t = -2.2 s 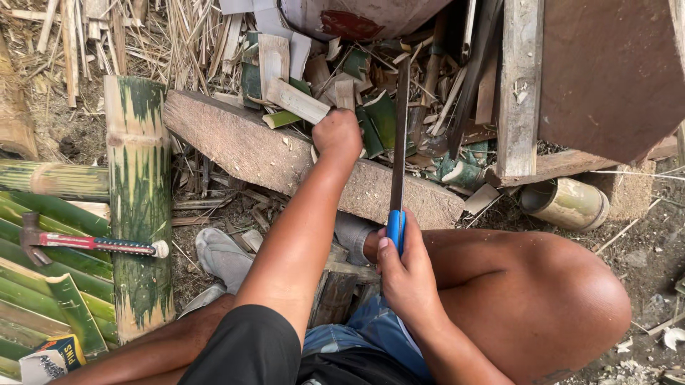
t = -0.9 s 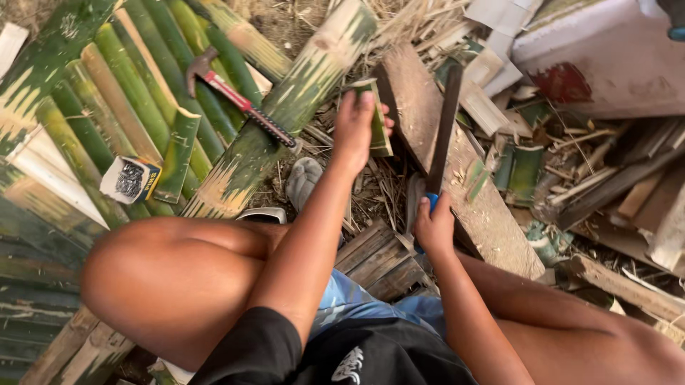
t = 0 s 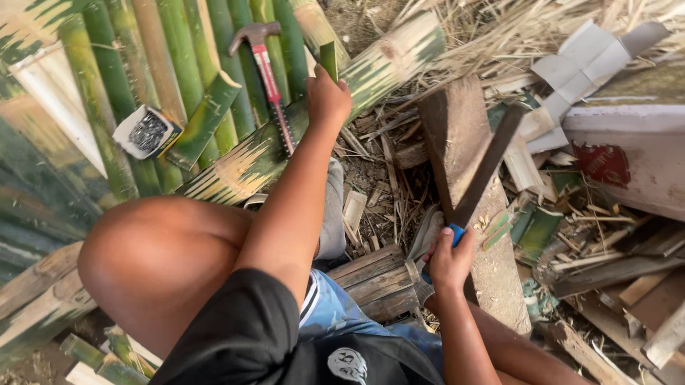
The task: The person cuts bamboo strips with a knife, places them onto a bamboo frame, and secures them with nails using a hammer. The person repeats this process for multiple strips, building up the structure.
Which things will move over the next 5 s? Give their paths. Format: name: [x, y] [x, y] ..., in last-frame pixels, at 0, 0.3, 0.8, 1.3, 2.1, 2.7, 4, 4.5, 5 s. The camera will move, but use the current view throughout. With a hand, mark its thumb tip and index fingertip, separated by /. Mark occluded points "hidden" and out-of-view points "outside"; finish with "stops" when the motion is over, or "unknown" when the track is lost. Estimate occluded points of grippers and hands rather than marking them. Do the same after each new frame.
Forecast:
machete with blue handle: [475, 190] [471, 176] [480, 165] [549, 157] [481, 177] [530, 161] [482, 173] [501, 166] [476, 171]
short tapered green bamboo piece: [329, 66] [454, 156] [463, 175] [468, 179] [467, 177] [465, 185] [453, 186] [451, 185] [366, 90]
left hand: [348, 82]/[328, 71] [444, 179]/[440, 169] [451, 197]/[442, 189] [446, 196]/[447, 183] [449, 196]/[447, 186] [447, 205]/[444, 191] [434, 200]/[435, 182] [432, 203]/[432, 185] [356, 123]/[342, 88]
right hand: [445, 229]/[448, 231] [448, 223]/[460, 215] [456, 218]/[469, 213] [478, 232]/[485, 226] [467, 218]/[472, 221] [474, 227]/[480, 228] [454, 219]/[467, 220] [455, 221]/[467, 219] [452, 217]/[469, 207]

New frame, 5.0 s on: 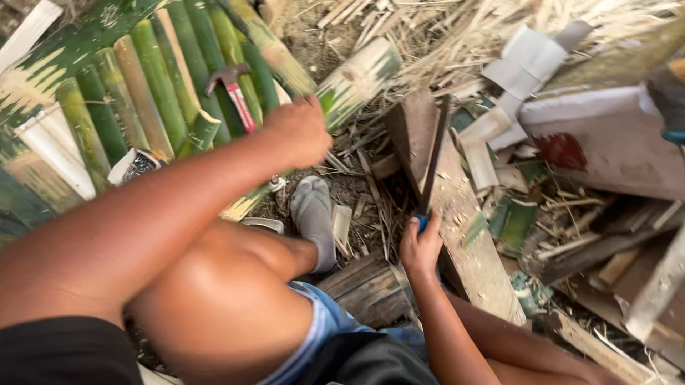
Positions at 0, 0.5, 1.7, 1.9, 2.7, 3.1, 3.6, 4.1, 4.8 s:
machete with blue handle: [432, 173] [347, 101] [349, 86] [350, 83] [423, 188] [426, 160] [424, 146] [423, 130] [421, 155]
short tapered green bamboo piece: [323, 106] [284, 101] [276, 99] [275, 100] [363, 127] [402, 160] [407, 159] [412, 153] [408, 169]
left hand: [316, 135]/[302, 106] [302, 126]/[271, 109] [289, 127]/[281, 113] [288, 127]/[280, 112] [346, 131]/[347, 123] [394, 164]/[389, 159] [399, 170]/[392, 167] [396, 170]/[390, 165] [396, 182]/[391, 181]
right hand: [415, 217]/[431, 207] [367, 141]/[372, 128] [374, 60]/[379, 62] [378, 58]/[383, 57] [403, 218]/[405, 221] [409, 206]/[424, 197] [405, 198]/[420, 192] [406, 186]/[416, 189] [407, 194]/[419, 192]

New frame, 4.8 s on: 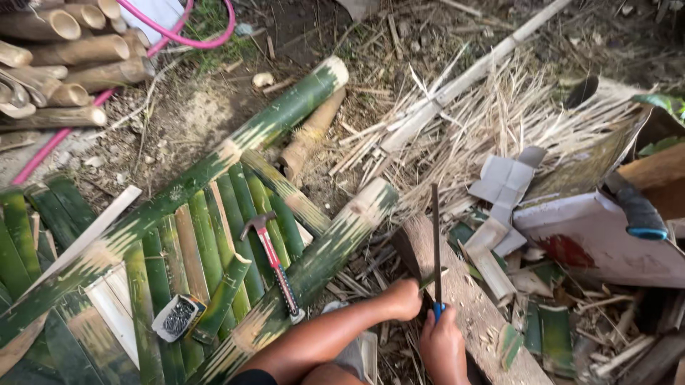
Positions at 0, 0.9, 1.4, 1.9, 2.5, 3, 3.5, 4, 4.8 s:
machete with blue handle: [437, 267] [438, 279] [433, 254] [447, 265] [437, 268] [437, 270] [557, 263] [574, 260] [558, 267]
short tapered green bamboo piece: [428, 280] [429, 291] [423, 284] [421, 262] [420, 263] [424, 267] stops
left hand: [419, 295]/[414, 294] [416, 300]/[414, 297] [418, 287]/[418, 299] [407, 260]/[406, 257] [402, 260]/[411, 257] [399, 260]/[407, 259] [401, 259]/[407, 256] [403, 260]/[409, 257] [402, 262]/[405, 262]
right hand: [431, 310]/[444, 306] [429, 316]/[446, 313] [432, 313]/[446, 307] [454, 323]/[463, 315] [446, 327]/[458, 327] [444, 324]/[457, 329] [467, 329]/[474, 318] [472, 324]/[480, 314] [444, 317]/[453, 310]

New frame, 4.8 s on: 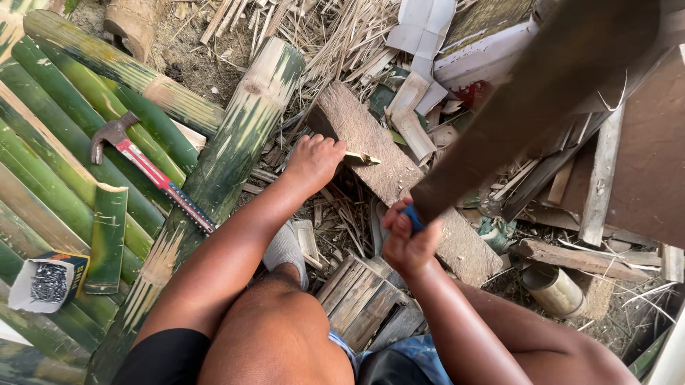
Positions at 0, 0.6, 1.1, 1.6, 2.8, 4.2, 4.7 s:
machete with blue handle: [503, 128] [364, 156] [370, 146] [392, 149] [371, 159] [360, 148] [372, 147]
right hand: [388, 208]/[395, 197] [374, 204]/[381, 197] [377, 210]/[387, 198] [387, 203]/[396, 199] [374, 200]/[384, 195] [374, 200]/[383, 193] [386, 200]/[393, 204]

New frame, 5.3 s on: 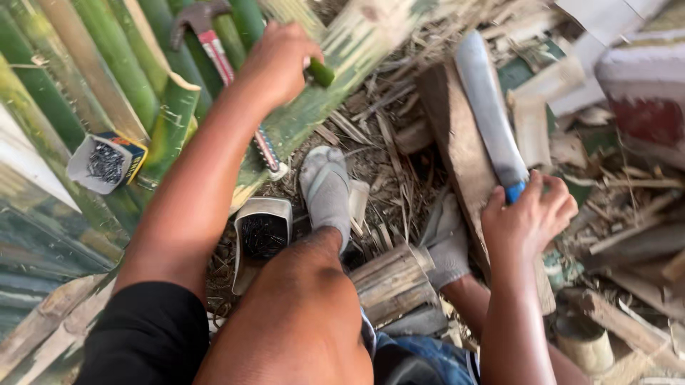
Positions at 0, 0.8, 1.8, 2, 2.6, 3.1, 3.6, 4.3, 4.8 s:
machete with blue handle: [498, 139] [504, 129] [504, 129] [504, 129] [503, 147] [494, 178] [482, 158] [502, 138] [505, 130]
short tapered green bamboo piece: [317, 71] [292, 41] [288, 40] [286, 34] [344, 66] [465, 147] [466, 148] [469, 150] [458, 148]
left hand: [302, 67]/[318, 65] [283, 46]/[280, 18] [292, 54]/[276, 17] [297, 59]/[283, 25] [341, 76]/[342, 65] [458, 151]/[453, 137] [454, 159]/[442, 160] [456, 159]/[443, 160] [450, 157]/[442, 146]
right hand: [500, 190]/[533, 176] [315, 62]/[305, 41] [386, 66]/[379, 50] [441, 120]/[437, 110] [505, 193]/[540, 186] [477, 227]/[472, 231] [464, 196]/[475, 197] [461, 207]/[462, 213] [461, 202]/[461, 212]

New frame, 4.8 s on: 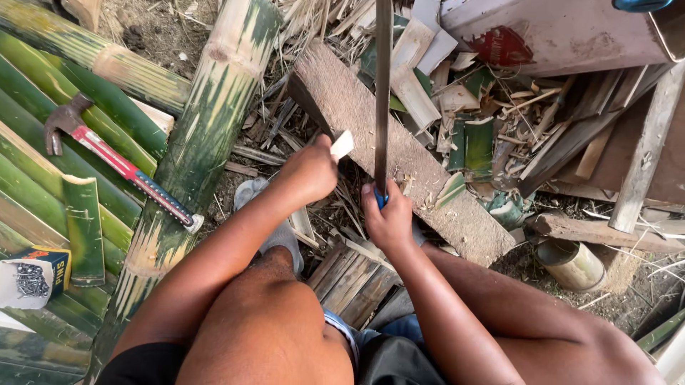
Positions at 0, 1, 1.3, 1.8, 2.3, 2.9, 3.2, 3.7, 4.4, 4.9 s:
machete with blue handle: [382, 112] [375, 146] [368, 130] [369, 125] [401, 117] [463, 108] [366, 113] [378, 104] [361, 132] [328, 103]
short tapered green bamboo piece: [340, 147] [341, 142] [338, 142] [341, 141] [341, 141] [341, 143] [337, 142] [336, 140] [200, 128] [166, 113]
left hand: [336, 158]/[327, 151] [323, 138]/[329, 131] [319, 136]/[322, 136] [319, 138]/[325, 135] [317, 144]/[320, 139] [321, 146]/[319, 145] [321, 144]/[320, 143] [322, 146]/[319, 146] [181, 124]/[189, 117] [161, 114]/[145, 89]
right hand: [368, 191]/[375, 199] [381, 211]/[385, 201] [377, 205]/[382, 194] [377, 207]/[384, 199] [391, 214]/[391, 206] [394, 213]/[390, 204] [377, 202]/[382, 199] [380, 202]/[383, 199] [367, 155]/[376, 125] [179, 113]/[164, 99]

